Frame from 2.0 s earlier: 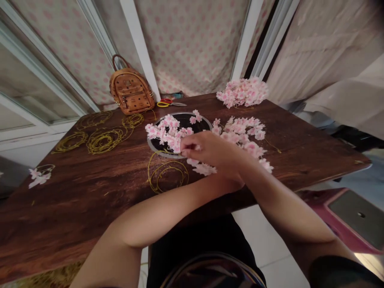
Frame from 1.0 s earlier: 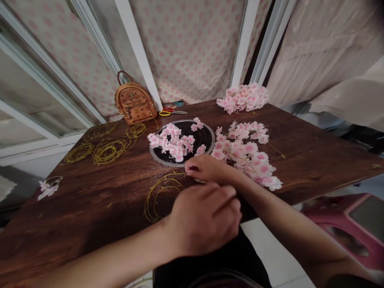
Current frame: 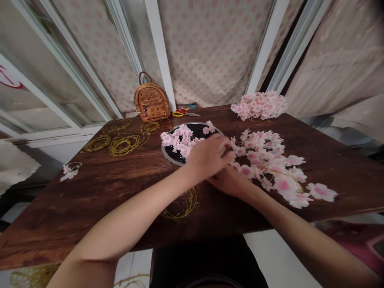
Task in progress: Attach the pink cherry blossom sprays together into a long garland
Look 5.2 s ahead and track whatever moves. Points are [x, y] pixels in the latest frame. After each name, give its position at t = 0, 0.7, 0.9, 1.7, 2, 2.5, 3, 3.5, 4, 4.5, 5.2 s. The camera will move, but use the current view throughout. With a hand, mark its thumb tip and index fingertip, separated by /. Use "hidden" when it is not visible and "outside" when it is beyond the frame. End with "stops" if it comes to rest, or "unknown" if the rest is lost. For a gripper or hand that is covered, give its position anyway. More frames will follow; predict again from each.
small pink blossom sprig: [187, 150] [185, 151] [181, 145] [191, 175] [189, 170] [191, 164] [192, 165] [189, 167] stops
left hand: [229, 154]/[227, 151] [179, 153]/[178, 156] [174, 149]/[173, 151] [191, 170]/[195, 168] [187, 166]/[189, 164] [189, 164]/[188, 166] [190, 163]/[192, 162] stops

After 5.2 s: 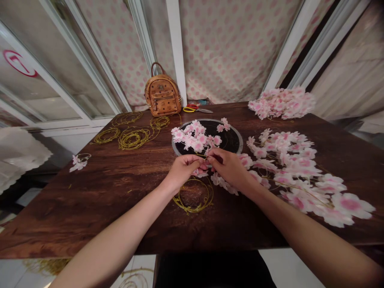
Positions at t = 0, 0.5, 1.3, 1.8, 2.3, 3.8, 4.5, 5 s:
small pink blossom sprig: [202, 169] [202, 171] [201, 173] [202, 175] [202, 177] stops
left hand: [205, 161]/[207, 164] [205, 163]/[207, 164] [205, 165]/[207, 166] [207, 167]/[208, 169] [206, 167]/[207, 169] [207, 169]/[208, 171] [205, 172]/[208, 174] [205, 173]/[208, 176]
right hand: [211, 158]/[207, 160] [211, 160]/[208, 164] [211, 162]/[210, 167] [210, 163]/[209, 168] [210, 164]/[210, 170] [212, 168]/[213, 174] [210, 168]/[208, 174] [210, 170]/[209, 176]

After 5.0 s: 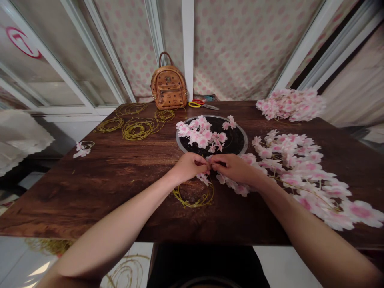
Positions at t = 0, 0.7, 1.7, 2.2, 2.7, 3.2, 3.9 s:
coiled yellow-green vine stem: [194, 190] [193, 191] [198, 194] [183, 179] [178, 179] [190, 187] [177, 183]
small pink blossom sprig: [205, 174] [208, 172] [225, 168] [231, 164] [224, 180] [222, 183] [221, 183]
small pink blossom sprig: [229, 122] [229, 122] [229, 122] [229, 122] [229, 122] [220, 123] [207, 125]
left hand: [209, 169]/[212, 172] [211, 164]/[214, 164] [203, 160]/[201, 162] [193, 161]/[188, 163] [200, 135]/[200, 130] unknown
right hand: [215, 166]/[212, 172] [218, 160]/[212, 159] [221, 156]/[220, 159] [223, 154]/[222, 158] [221, 166]/[220, 171] stops

